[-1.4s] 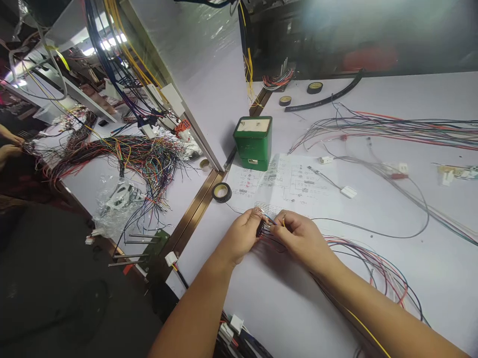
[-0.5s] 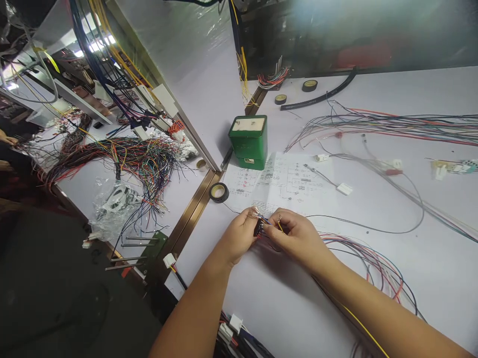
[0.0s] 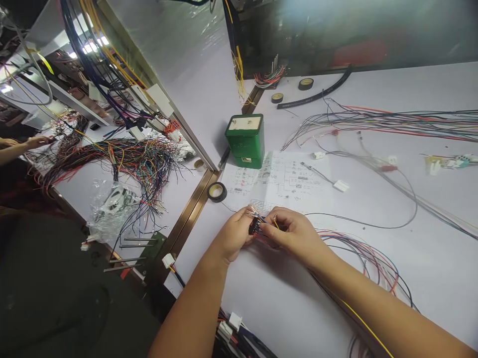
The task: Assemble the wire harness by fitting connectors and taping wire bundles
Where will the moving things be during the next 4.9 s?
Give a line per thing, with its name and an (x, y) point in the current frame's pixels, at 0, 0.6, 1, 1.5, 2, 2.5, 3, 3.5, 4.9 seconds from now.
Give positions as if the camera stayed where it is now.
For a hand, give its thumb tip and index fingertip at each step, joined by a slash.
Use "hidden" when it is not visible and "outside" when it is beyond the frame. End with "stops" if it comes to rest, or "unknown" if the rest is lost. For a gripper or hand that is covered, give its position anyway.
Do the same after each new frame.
left hand: (254, 206)/(257, 221) (256, 210)/(260, 221) (257, 207)/(258, 206) stops
right hand: (264, 225)/(271, 233) (263, 224)/(268, 233) (271, 212)/(269, 219) (268, 219)/(277, 225) (271, 228)/(283, 231) (265, 227)/(274, 233) (262, 224)/(269, 232) (264, 218)/(265, 219) (261, 236)/(262, 242)

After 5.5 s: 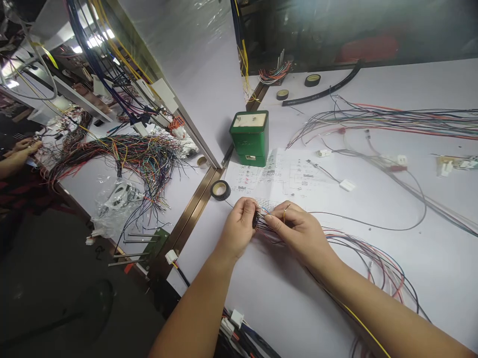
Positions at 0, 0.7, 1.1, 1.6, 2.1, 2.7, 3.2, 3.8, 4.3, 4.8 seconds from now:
wire harness with black connector: (259, 221) (266, 228) (265, 227) (259, 220) (262, 223) (263, 223) (262, 224) (259, 221) (263, 221) (259, 221)
left hand: (252, 200)/(257, 210) (265, 209)/(265, 214) (263, 208)/(262, 214) (254, 197)/(257, 209) (259, 202)/(261, 213) (259, 204)/(262, 216) (258, 205)/(260, 214) (255, 200)/(257, 211) (260, 204)/(263, 218) (277, 218)/(270, 222)
right hand: (269, 217)/(269, 228) (272, 216)/(270, 222) (270, 215)/(269, 215) (272, 229)/(275, 235) (270, 232)/(270, 236) (265, 233)/(267, 243) (269, 221)/(267, 229) (270, 229)/(271, 237) (267, 232)/(266, 239) (276, 220)/(267, 201)

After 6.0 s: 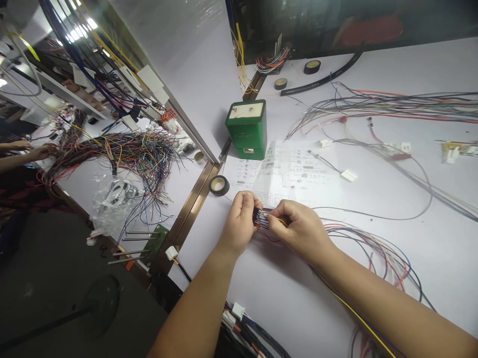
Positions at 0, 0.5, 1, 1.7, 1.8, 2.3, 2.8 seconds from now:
wire harness with black connector: (261, 217) (261, 218) (262, 223) (262, 223) (262, 224) (263, 225) (273, 239)
left hand: (249, 193)/(257, 204) (254, 195)/(258, 200) (259, 200)/(262, 202) (260, 201)/(262, 203) (258, 200)/(260, 202) (261, 202)/(263, 204) (270, 214)/(269, 210)
right hand: (273, 220)/(276, 225) (273, 220)/(274, 226) (269, 219)/(271, 225) (268, 219)/(266, 224) (267, 218)/(267, 221) (268, 220)/(265, 225) (275, 227)/(273, 226)

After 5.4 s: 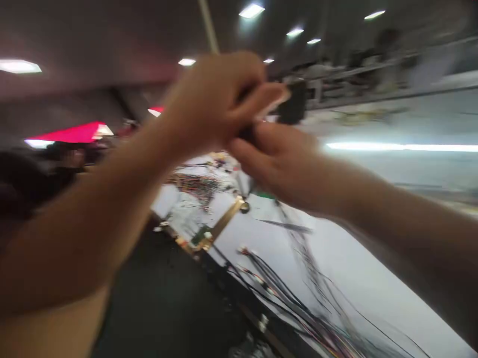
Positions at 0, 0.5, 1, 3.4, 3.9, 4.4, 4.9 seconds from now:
wire harness with black connector: (288, 219) (277, 187) (270, 166) hidden hidden hidden (207, 222)
black cylindrical container: (293, 101) (293, 101) (293, 101) (293, 101) (294, 105) (291, 97) (260, 197)

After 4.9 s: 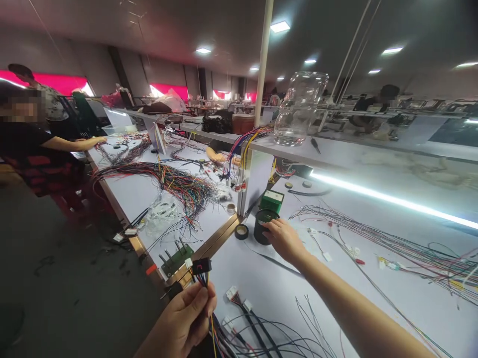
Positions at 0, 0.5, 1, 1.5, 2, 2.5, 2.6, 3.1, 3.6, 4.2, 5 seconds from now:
wire harness with black connector: (202, 271) (208, 274) (235, 275) (285, 301) (310, 334) (289, 316) (291, 317) (287, 309) (294, 319) (271, 297) (293, 282)
black tape roll: (241, 232) (241, 230) (262, 274) (307, 326) outside (316, 347) (314, 346) (310, 352) outside (290, 316) (306, 308)
left hand: (212, 287)/(213, 298) (219, 288)/(220, 303) (241, 290)/(246, 304) (306, 336)/(294, 318) outside (318, 348)/(309, 348) (322, 354)/(303, 323) (318, 339)/(302, 346) outside/(315, 354) (301, 316)/(284, 325) (308, 303)/(307, 298)
right hand: (266, 233)/(261, 229) (244, 243)/(233, 235) (273, 280)/(270, 259) (333, 342)/(324, 311) (338, 340)/(313, 301) (319, 304)/(299, 289) (315, 304)/(295, 290) (304, 307)/(287, 298) (306, 310)/(287, 294) (305, 337)/(294, 306) (319, 311)/(326, 331)

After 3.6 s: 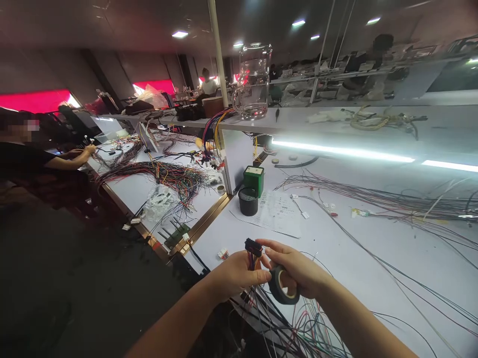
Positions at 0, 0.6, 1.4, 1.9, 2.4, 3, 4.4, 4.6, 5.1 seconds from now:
wire harness with black connector: (253, 254) (239, 244) (257, 231) (275, 236) (276, 235) (263, 235) (187, 243) (180, 246) (253, 217)
black tape roll: (284, 285) (262, 259) (270, 250) (284, 252) (288, 252) hidden (173, 243) (159, 228) (191, 175)
left hand: (273, 275)/(268, 273) (260, 252)/(250, 261) (265, 242)/(269, 241) (277, 248)/(284, 249) (279, 256)/(285, 247) (265, 246)/(272, 238) (165, 209)/(197, 210) (157, 187)/(183, 198) (179, 120)/(218, 133)
right hand: (266, 249)/(258, 243) (264, 266)/(260, 249) (271, 245)/(277, 258) (278, 250)/(284, 261) (282, 247)/(291, 261) (268, 240)/(263, 225) unknown

